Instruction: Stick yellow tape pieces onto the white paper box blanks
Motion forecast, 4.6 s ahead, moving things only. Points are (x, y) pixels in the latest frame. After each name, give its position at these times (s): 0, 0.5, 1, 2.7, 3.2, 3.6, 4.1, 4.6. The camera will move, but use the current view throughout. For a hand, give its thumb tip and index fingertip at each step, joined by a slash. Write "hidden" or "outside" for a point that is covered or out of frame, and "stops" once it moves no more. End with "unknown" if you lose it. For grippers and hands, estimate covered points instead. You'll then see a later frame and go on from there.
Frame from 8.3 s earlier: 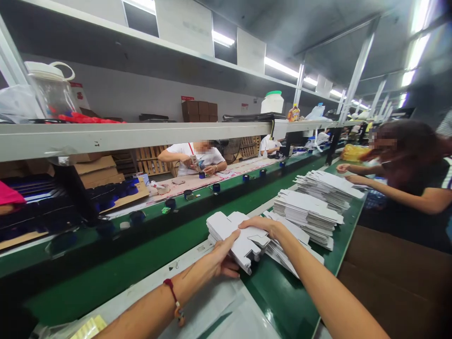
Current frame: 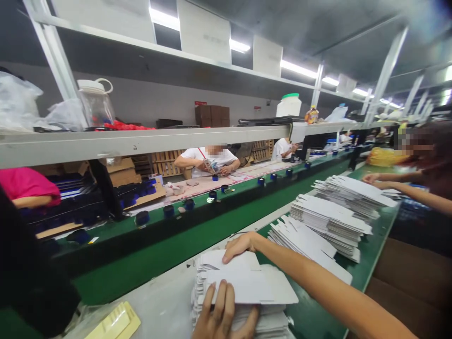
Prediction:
stack of white paper box blanks: (242, 294) (244, 261) (242, 244) (240, 249) (247, 240) (248, 241) (248, 245) (247, 248)
left hand: (241, 326)/(252, 305) (239, 273)/(257, 261) (262, 254)/(258, 244) unknown
right hand: (217, 256)/(218, 259) (224, 236)/(225, 240) (227, 233)/(228, 235) (186, 292)/(178, 274) (200, 266)/(201, 242) (212, 286)/(206, 271) (252, 245)/(265, 244) unknown

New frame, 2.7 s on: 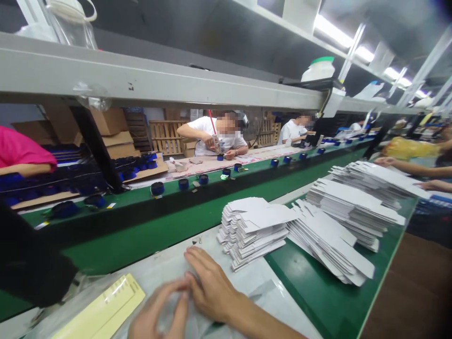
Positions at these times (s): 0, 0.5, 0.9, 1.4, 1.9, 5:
stack of white paper box blanks: (254, 229) (263, 220) (262, 221) (262, 225) (263, 228) (252, 227)
right hand: (193, 268)/(185, 250) (208, 243)/(208, 219) (223, 265)/(216, 249) (267, 225)/(277, 225) unknown

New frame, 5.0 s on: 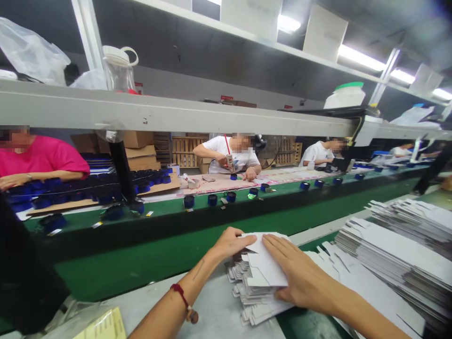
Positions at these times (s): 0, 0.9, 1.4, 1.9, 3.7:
stack of white paper box blanks: (263, 278) (258, 293) stops
smaller bunch of white paper box blanks: hidden (276, 263) outside outside outside
left hand: (256, 236)/(249, 244) (262, 235)/(257, 230) outside outside unknown
right hand: (286, 286)/(261, 241) (291, 283)/(263, 247) outside outside/(155, 327) outside/(166, 335)

